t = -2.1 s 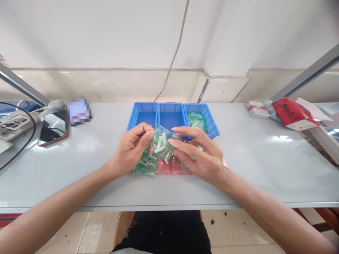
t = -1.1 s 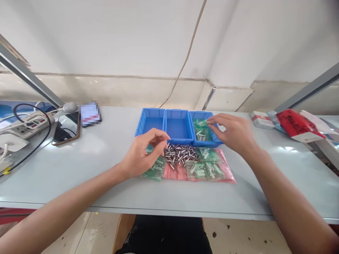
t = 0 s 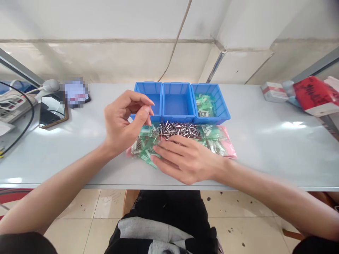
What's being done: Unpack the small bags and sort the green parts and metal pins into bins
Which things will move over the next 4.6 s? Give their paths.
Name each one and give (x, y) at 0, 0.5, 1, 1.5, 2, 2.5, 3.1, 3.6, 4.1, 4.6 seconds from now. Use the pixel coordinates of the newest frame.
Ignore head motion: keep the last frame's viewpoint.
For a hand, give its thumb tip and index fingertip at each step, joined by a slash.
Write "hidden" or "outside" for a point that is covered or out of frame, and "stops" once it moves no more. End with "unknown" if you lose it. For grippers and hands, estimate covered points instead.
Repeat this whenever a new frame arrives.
small green bag of parts: (150, 153) (177, 137) (176, 121) (175, 120) (191, 108) (175, 109) (198, 71) (207, 103) stops
left hand: (152, 107)/(154, 106) (167, 127)/(181, 131) (163, 113)/(164, 98) (161, 119)/(172, 117) (160, 113)/(168, 110) (163, 125)/(173, 121) (155, 115)/(166, 111) (159, 119)/(169, 115) (141, 98)/(148, 95) (143, 98)/(151, 96)
right hand: (161, 162)/(155, 159) (183, 121)/(181, 110) (189, 126)/(179, 122) (193, 124)/(185, 110) (224, 85)/(223, 85) (189, 108)/(179, 108) (200, 78)/(200, 76) (204, 103)/(200, 101) (161, 165)/(153, 146) (167, 142)/(157, 129)

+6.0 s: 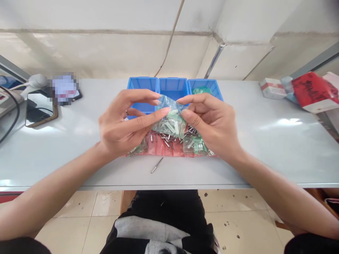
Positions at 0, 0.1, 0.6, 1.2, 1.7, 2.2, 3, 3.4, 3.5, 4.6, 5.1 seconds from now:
small green bag of parts: (169, 119) (163, 119) (192, 95) (205, 98) (205, 98) (205, 98) (205, 98) hidden hidden hidden hidden
small green bag of parts: (193, 145) (193, 145) (193, 145) (193, 145) (193, 145) (187, 134) (172, 121) (211, 93) (206, 96) stops
left hand: (155, 119)/(168, 114) (153, 115)/(164, 113) (152, 109)/(159, 97) (149, 110)/(157, 106) (148, 108)/(155, 105) (152, 117)/(165, 113) (159, 117)/(161, 100) (155, 120)/(163, 109) (156, 120)/(164, 110) (156, 119)/(163, 113) (156, 122)/(167, 118)
right hand: (183, 113)/(176, 105) (184, 116)/(174, 98) (206, 100)/(200, 94) (214, 100)/(210, 100) (196, 148)/(189, 131) (191, 132)/(187, 136) (189, 118)/(181, 116) (222, 86)/(217, 83) (217, 92)/(211, 91) (212, 108)/(213, 104) (212, 124)/(209, 120)

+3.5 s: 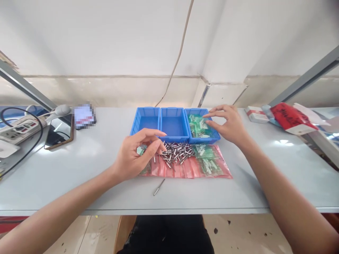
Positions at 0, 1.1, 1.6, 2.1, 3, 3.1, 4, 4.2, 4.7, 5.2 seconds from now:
small green bag of parts: (204, 152) (204, 152) (204, 152) (200, 150) (168, 144) (169, 145) (176, 145) (194, 122) (195, 129) (195, 129)
left hand: (159, 145)/(165, 137) (160, 144)/(165, 139) (159, 146)/(168, 143) (160, 149)/(171, 147) (165, 147)/(165, 131) (165, 146)/(165, 129) (162, 147)/(168, 148) (163, 148)/(168, 148) (164, 151)/(168, 151) (139, 123)/(143, 126)
right hand: (208, 120)/(204, 118) (205, 134)/(205, 130) (205, 148)/(203, 144) (206, 147)/(204, 149) (182, 149)/(173, 140) (180, 148)/(173, 138) (179, 155)/(177, 150) (202, 126)/(202, 118) (206, 117)/(204, 118) (171, 167)/(165, 157)

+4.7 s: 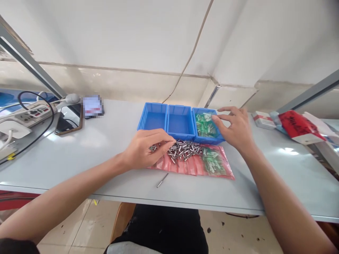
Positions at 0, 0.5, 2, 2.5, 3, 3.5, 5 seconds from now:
small green bag of parts: (147, 156) (147, 156) (184, 133) (171, 147) (170, 148) (176, 145) (215, 116)
left hand: (171, 145)/(176, 145) (150, 116)/(153, 118) (165, 135)/(180, 127) (165, 132)/(168, 132) (167, 131)/(167, 133) (166, 137)/(179, 130) (170, 143)/(171, 148)
right hand: (213, 116)/(211, 118) (176, 161)/(171, 151) (191, 136)/(194, 125) (189, 146)/(185, 132) (168, 175)/(162, 166) (184, 148)/(179, 143) (222, 116)/(223, 106)

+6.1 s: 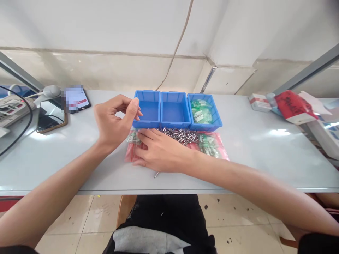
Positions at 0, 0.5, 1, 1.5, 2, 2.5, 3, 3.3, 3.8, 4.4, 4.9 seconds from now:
small green bag of parts: (135, 140) (155, 126) (179, 119) (170, 121) (202, 111) stops
small green bag of parts: (208, 145) (208, 145) (208, 145) (208, 145) (208, 145) (208, 145) (208, 145) (198, 146) (197, 119) (169, 118) (172, 124)
left hand: (139, 100)/(140, 112) (139, 102)/(136, 85) (157, 125)/(173, 117) (159, 124)/(161, 127) (158, 125)/(166, 120) (157, 124)/(165, 123) (159, 131)/(171, 131) (158, 132)/(170, 133) (160, 132)/(173, 131) (159, 121)/(158, 120) (165, 122)/(160, 110)
right hand: (133, 165)/(140, 151) (167, 128)/(153, 123) (185, 124)/(185, 129) (180, 132)/(172, 129) (205, 105)/(204, 101) (212, 120)/(208, 111) (215, 130)/(203, 128) (198, 141)/(193, 134) (207, 121)/(197, 106) (185, 123)/(175, 112) (183, 128)/(176, 124)

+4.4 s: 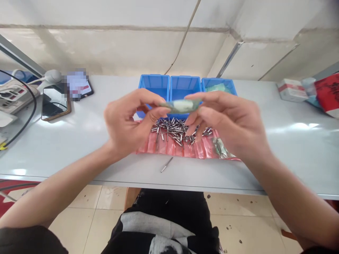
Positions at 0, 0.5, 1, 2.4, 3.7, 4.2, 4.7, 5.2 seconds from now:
small green bag of parts: (181, 106) (185, 114) (185, 124) (217, 100) (224, 88) (224, 88) (224, 88) hidden
small green bag of parts: (221, 148) (221, 148) (221, 148) (221, 148) (193, 130) (183, 113) (187, 122) (213, 97)
left hand: (169, 109)/(167, 109) (177, 111)/(170, 97) (169, 117)/(186, 119) (170, 103)/(170, 95) (174, 124)/(193, 118) (177, 116)/(171, 125) (169, 118)/(188, 113) (173, 121)/(176, 125)
right hand: (202, 113)/(189, 98) (198, 120)/(190, 114) (197, 116)/(192, 117) (234, 86)/(221, 82) (200, 109)/(197, 104) (198, 122)/(203, 105) (204, 109)/(199, 108) (225, 90)/(223, 75)

